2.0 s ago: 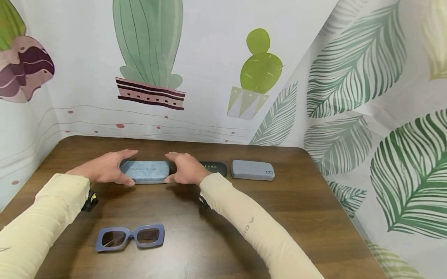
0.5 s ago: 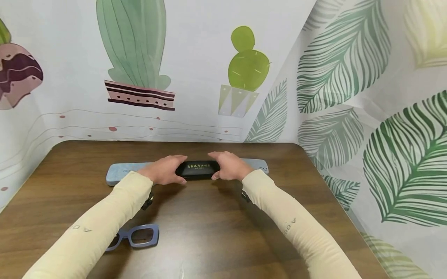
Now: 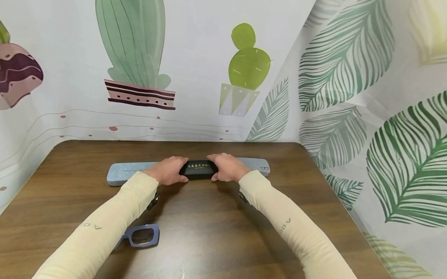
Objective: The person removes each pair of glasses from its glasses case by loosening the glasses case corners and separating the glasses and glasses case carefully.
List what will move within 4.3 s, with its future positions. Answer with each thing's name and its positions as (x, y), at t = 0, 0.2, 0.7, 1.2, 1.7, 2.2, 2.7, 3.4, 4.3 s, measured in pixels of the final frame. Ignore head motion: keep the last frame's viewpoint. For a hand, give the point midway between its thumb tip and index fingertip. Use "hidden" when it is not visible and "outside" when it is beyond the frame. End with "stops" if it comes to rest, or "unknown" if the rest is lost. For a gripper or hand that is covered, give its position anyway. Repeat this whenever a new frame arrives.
black glasses case with gold lettering: (198, 169) (197, 169) (198, 169) (198, 169) (198, 170) (198, 169) (199, 173) (198, 185) (197, 194)
left hand: (189, 171) (189, 172) (188, 174) (188, 173) (188, 174) (187, 173) (187, 177) (185, 190) (185, 200)
right hand: (210, 169) (210, 170) (211, 170) (211, 170) (211, 170) (211, 171) (214, 174) (215, 185) (214, 196)

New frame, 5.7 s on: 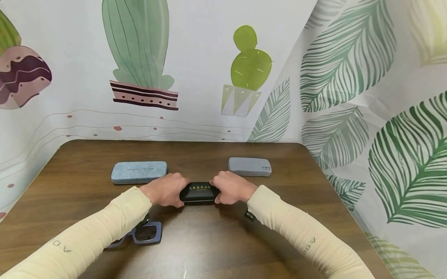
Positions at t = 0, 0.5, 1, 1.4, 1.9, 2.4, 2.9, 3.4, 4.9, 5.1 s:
right hand: (218, 197) (218, 196) (219, 196) (219, 195) (217, 192) (216, 191) (216, 190) (216, 189) (215, 183) (215, 182)

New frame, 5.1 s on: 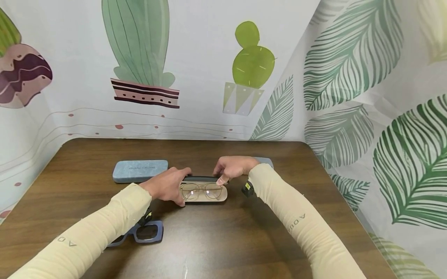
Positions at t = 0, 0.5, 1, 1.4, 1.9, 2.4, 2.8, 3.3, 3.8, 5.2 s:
thin metal-framed glasses: (200, 191) (200, 191) (200, 191) (200, 191) (200, 191) (200, 191) (200, 191) (200, 191) (194, 189) (192, 188)
right hand: (216, 182) (215, 182) (215, 180) (214, 180) (209, 181) (206, 190) (201, 203) (200, 193) (203, 192) (203, 189)

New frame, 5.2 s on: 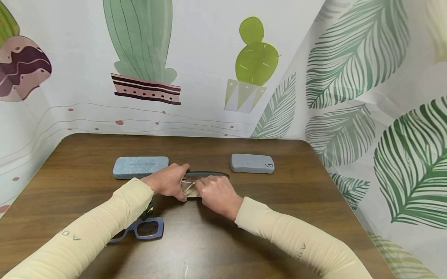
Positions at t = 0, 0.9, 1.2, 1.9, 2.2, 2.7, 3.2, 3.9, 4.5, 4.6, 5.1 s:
thin metal-framed glasses: (196, 187) (200, 190) (200, 193) (200, 207) (200, 211) (198, 216) (197, 221) stops
right hand: (205, 187) (211, 193) (212, 197) (211, 208) (211, 213) (209, 219) (206, 222) (205, 224) (200, 209) (200, 203) (209, 183)

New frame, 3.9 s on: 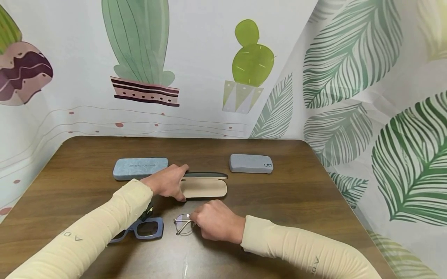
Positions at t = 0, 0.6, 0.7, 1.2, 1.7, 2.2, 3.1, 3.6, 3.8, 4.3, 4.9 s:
right hand: (203, 224) (198, 208) (198, 203) (207, 183) (214, 175) (214, 174) (215, 179) (215, 181) stops

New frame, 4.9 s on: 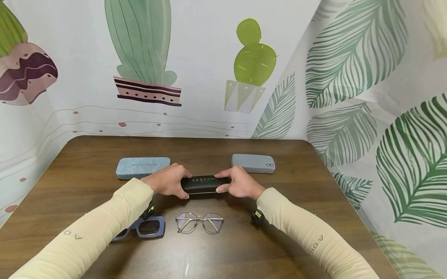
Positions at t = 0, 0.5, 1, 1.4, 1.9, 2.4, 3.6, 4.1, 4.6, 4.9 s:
black glasses case with gold lettering: (203, 187) (204, 186) (205, 188) (206, 187) (205, 188) (203, 178) (201, 159) (202, 162) (201, 164) (201, 165)
left hand: (190, 188) (190, 188) (189, 193) (189, 194) (188, 193) (189, 181) (188, 162) (188, 164) stops
right hand: (216, 184) (217, 185) (217, 187) (218, 188) (217, 187) (216, 179) (214, 160) (213, 162) stops

